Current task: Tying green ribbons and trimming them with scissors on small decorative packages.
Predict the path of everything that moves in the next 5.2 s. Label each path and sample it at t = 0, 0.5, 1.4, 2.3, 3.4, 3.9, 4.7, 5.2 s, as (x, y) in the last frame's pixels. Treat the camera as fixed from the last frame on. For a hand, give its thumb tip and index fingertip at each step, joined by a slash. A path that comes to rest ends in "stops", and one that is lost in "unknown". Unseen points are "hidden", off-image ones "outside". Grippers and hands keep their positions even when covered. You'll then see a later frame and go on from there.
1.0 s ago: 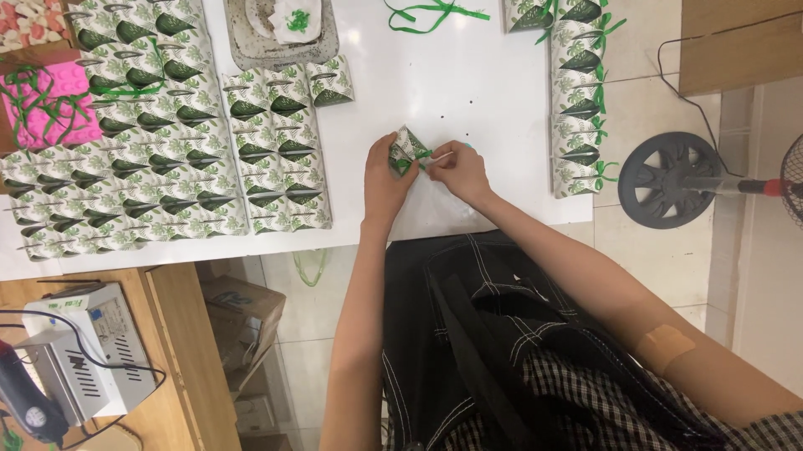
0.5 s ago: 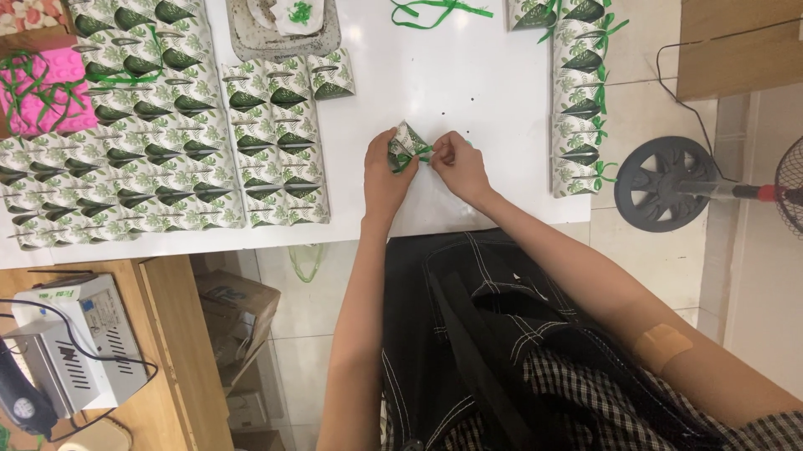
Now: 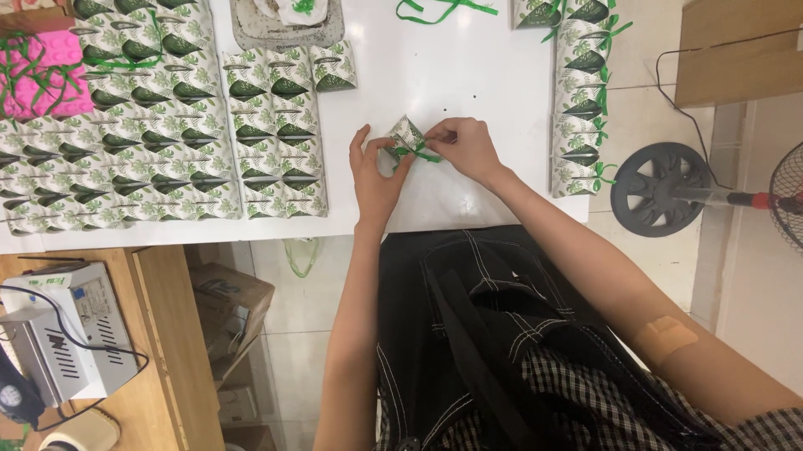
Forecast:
leaf-patterned pyramid gift box with green ribbon bow: (405, 139) (399, 137) (419, 133) (419, 135) (382, 149) (377, 150) stops
small teal-handled scissors: hidden (456, 159) (456, 159) (448, 159) (467, 161) (470, 183) (433, 185) (431, 185)
left hand: (412, 159)/(389, 136) (409, 167)/(384, 148) (421, 150)/(397, 112) (418, 148)/(395, 112) (400, 181)/(406, 179) (403, 183)/(406, 179) (405, 185)/(396, 174) (405, 184)/(407, 175)
right hand: (429, 143)/(428, 136) (417, 134)/(413, 125) (414, 173)/(423, 175) (451, 161)/(455, 151) (470, 179)/(481, 164) (470, 196)/(482, 188) (418, 193)/(442, 208) (421, 194)/(442, 209)

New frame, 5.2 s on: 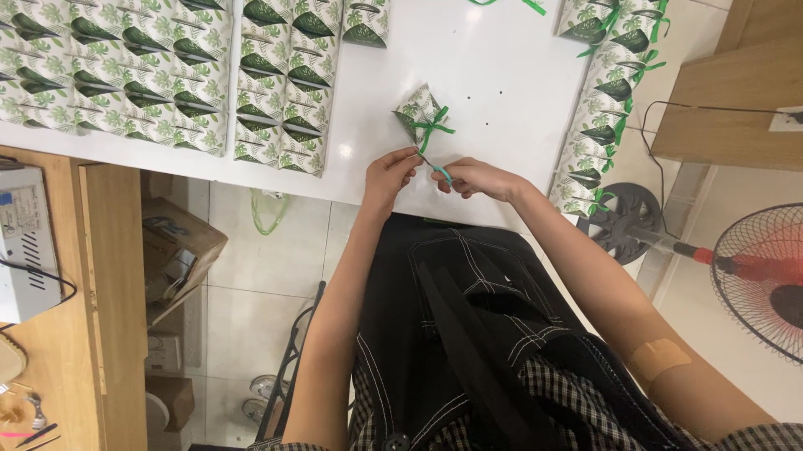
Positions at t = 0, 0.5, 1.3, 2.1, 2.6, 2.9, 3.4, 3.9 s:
small teal-handled scissors: (437, 169) (440, 170) (441, 171) (440, 171) (440, 171) (440, 171) (453, 165) (487, 173)
left hand: (417, 159)/(418, 152) (419, 160)/(420, 153) (420, 159)/(420, 154) (414, 149)/(421, 152) (413, 149)/(420, 149) (413, 150)/(420, 150) (399, 153)/(409, 153) (343, 53)/(354, 52)
right hand: (433, 173)/(448, 193) (436, 175)/(451, 193) (439, 177)/(449, 194) (440, 179)/(448, 195) (437, 176)/(450, 194) (436, 178)/(452, 195) (453, 170)/(467, 190) (487, 179)/(495, 199)

